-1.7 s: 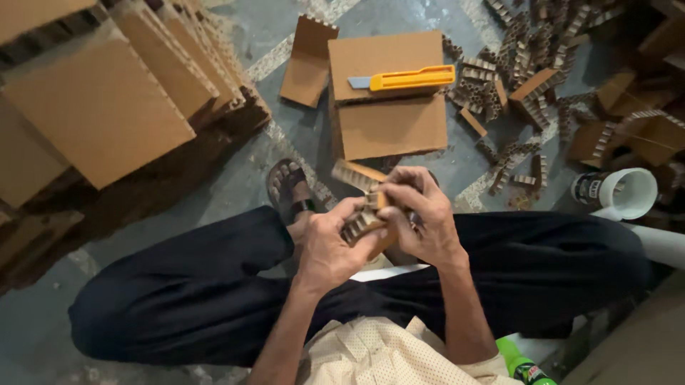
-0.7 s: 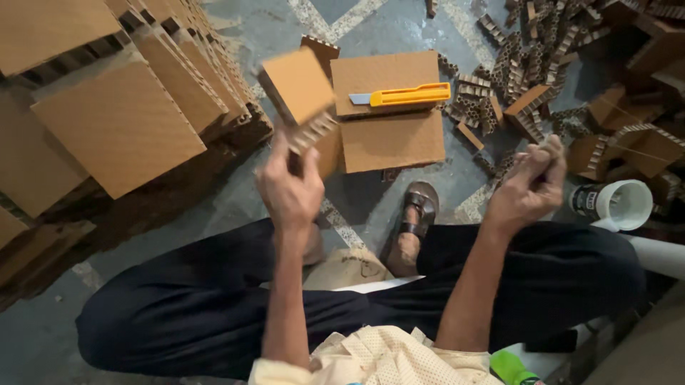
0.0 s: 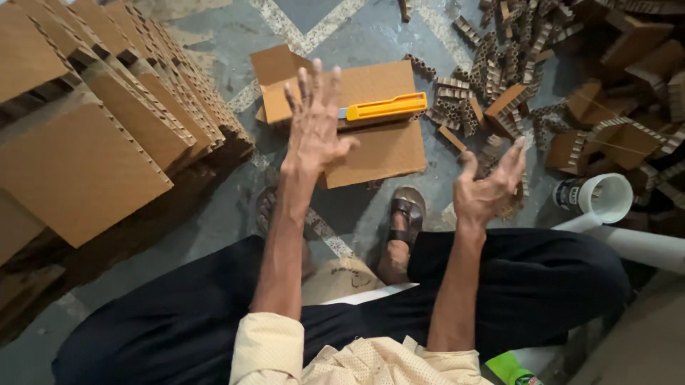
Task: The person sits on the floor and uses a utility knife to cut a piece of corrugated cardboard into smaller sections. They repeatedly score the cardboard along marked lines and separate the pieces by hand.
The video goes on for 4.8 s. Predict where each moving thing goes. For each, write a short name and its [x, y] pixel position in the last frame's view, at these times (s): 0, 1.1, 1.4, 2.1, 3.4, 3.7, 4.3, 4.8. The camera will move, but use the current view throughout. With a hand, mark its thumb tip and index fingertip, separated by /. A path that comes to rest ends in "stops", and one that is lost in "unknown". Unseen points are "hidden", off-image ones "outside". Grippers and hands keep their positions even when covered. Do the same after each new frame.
yellow utility knife: [383, 107] [383, 107] [383, 107] [383, 107] [383, 107] [383, 107] [378, 140] [453, 100]
honeycomb cardboard piece: [369, 88] [382, 90] [398, 145] [388, 190] [308, 210] [331, 54] [249, 73] [249, 73]
left hand: [352, 141]/[329, 68] [352, 137]/[343, 45] [399, 156]/[391, 105] [413, 194]/[419, 171] [375, 189]/[360, 145] [315, 87]/[265, 28] [356, 153]/[335, 79] [345, 125]/[301, 86]
right hand: [471, 152]/[521, 134] [450, 123]/[463, 97] [434, 153]/[447, 123] [426, 188]/[425, 161] [491, 174]/[531, 164] [485, 170]/[509, 156] [396, 147]/[390, 120] [439, 120]/[440, 118]

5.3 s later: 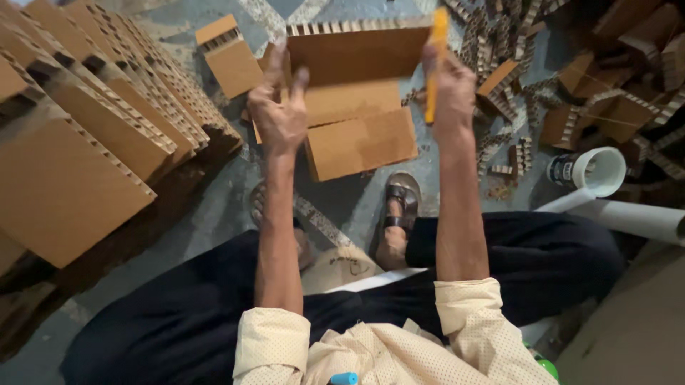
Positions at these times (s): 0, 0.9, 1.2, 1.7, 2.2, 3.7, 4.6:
yellow utility knife: [436, 62] [439, 72] [403, 100] [377, 112] [385, 111] [390, 104] [299, 96]
honeycomb cardboard piece: [363, 143] [363, 143] [354, 141] [344, 144] [347, 142] [350, 135] [350, 135]
honeycomb cardboard piece: [359, 51] [350, 87] [345, 85] [333, 87] [336, 86] [333, 79] [333, 79]
left hand: [300, 80]/[286, 48] [314, 109]/[285, 85] [310, 107]/[285, 93] [301, 108]/[283, 95] [304, 111]/[285, 96] [342, 174]/[331, 94] [328, 129]/[326, 93]
right hand: [425, 57]/[417, 61] [421, 93]/[428, 79] [400, 107]/[401, 88] [385, 106]/[390, 84] [390, 101]/[397, 84] [394, 100]/[400, 84] [346, 91]/[344, 60]

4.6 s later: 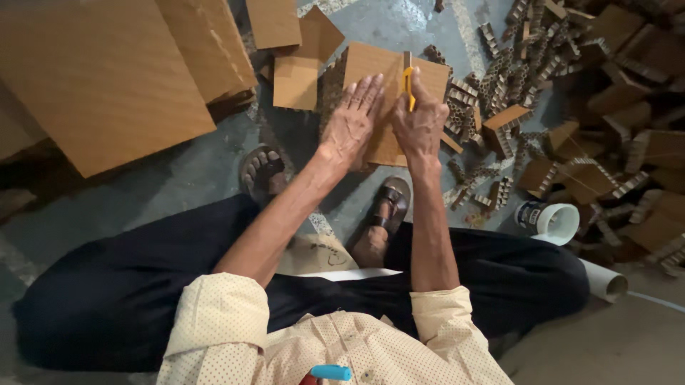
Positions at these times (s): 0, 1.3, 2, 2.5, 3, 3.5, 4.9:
yellow utility knife: [409, 86] [388, 170] [399, 201] [417, 102] [417, 98] [416, 95] [418, 85]
left hand: [365, 124]/[379, 89] [363, 162]/[380, 86] [362, 163]/[396, 98] [363, 149]/[393, 102] [364, 147]/[394, 101] stops
right hand: [407, 96]/[417, 66] [384, 183]/[390, 156] [393, 204]/[405, 177] [410, 111]/[426, 86] [413, 103]/[427, 78] [413, 102]/[426, 78] [416, 93]/[425, 67]

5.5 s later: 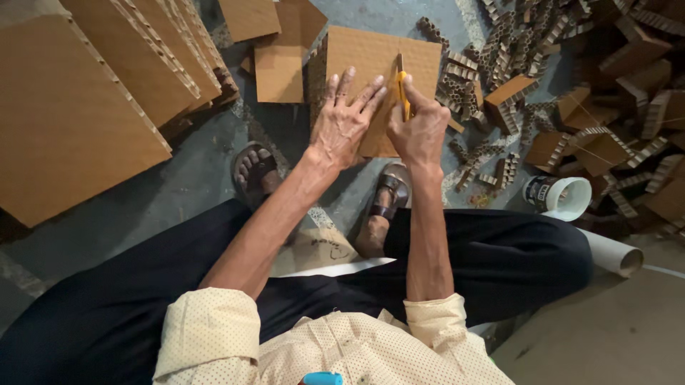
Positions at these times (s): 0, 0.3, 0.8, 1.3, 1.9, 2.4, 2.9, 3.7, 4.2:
yellow utility knife: [402, 91] [399, 111] [395, 137] [395, 155] [392, 175] [391, 184] stops
left hand: [355, 142]/[381, 86] [357, 151]/[379, 88] [357, 158]/[377, 88] [359, 163]/[378, 90] [357, 164]/[378, 89] [360, 165]/[378, 90] [359, 165]/[377, 90] stops
right hand: [401, 103]/[407, 72] [397, 123]/[403, 95] [392, 146]/[399, 119] [390, 163]/[398, 137] [388, 186]/[396, 158] [385, 193]/[394, 166] [382, 198]/[391, 174] stops

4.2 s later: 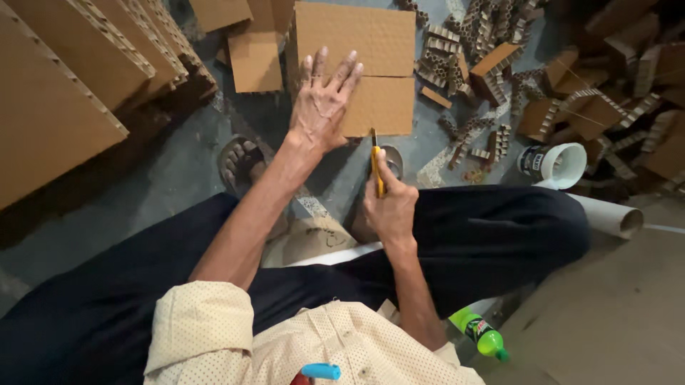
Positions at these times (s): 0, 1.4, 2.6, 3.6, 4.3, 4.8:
yellow utility knife: [377, 168] [381, 60] [375, 159] [373, 185] [425, 166] [403, 165]
honeycomb cardboard piece: [360, 106] [360, 106] [360, 106] [360, 106] [370, 121] [346, 178]
left hand: [344, 144]/[357, 68] [341, 115]/[359, 65] [342, 145]/[358, 68] [342, 144]/[359, 70] [358, 163]/[349, 83] [335, 172]/[326, 164]
right hand: [374, 179]/[380, 152] [384, 76]/[384, 47] [369, 170]/[377, 139] [370, 187]/[388, 163] [412, 144]/[419, 147] [389, 143]/[383, 136]

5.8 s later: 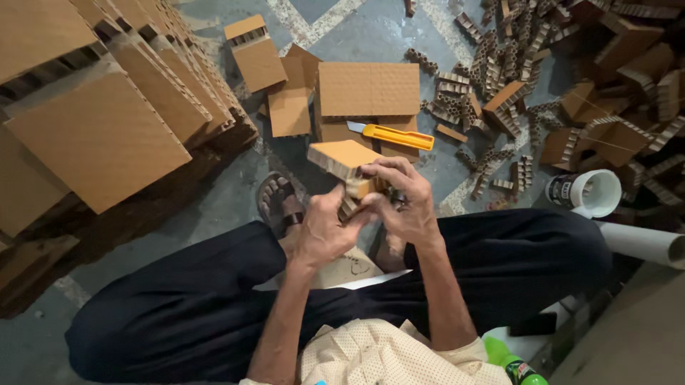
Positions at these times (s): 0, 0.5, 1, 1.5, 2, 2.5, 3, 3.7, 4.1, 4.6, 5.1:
yellow utility knife: [393, 135] [393, 135] [393, 135] [393, 135] [393, 135] [393, 135] [393, 135] [393, 135] [393, 135] [388, 127] [439, 136]
honeycomb cardboard piece: [349, 180] [331, 169] [281, 58] [300, 92] stops
honeycomb cardboard piece: [369, 90] [369, 90] [369, 90] [369, 90] [404, 148] [366, 220] [364, 195] [333, 127] [282, 48] [265, 81] [265, 81]
narrow cardboard strip: [366, 188] [589, 106] [502, 149] hidden hidden hidden hidden hidden hidden hidden hidden
narrow cardboard strip: hidden hidden hidden hidden hidden [371, 225] [387, 195] [559, 105] hidden hidden hidden
left hand: [376, 214]/[362, 192] [337, 200]/[317, 165] [283, 78]/[260, 19] [359, 120]/[366, 44] [395, 161]/[383, 127] [366, 216]/[356, 204] [387, 226]/[366, 204] [324, 164]/[292, 120] [284, 71]/[257, 26] [343, 113]/[324, 69] [350, 144]/[324, 135]
right hand: [366, 196]/[367, 167] [555, 111]/[610, 116] [423, 140]/[439, 121] [411, 139]/[426, 117] [443, 153]/[443, 133] [394, 191]/[375, 194] [379, 204]/[383, 179] [482, 117]/[498, 105] [416, 141]/[431, 124] [403, 144]/[411, 120] [418, 146]/[428, 144]

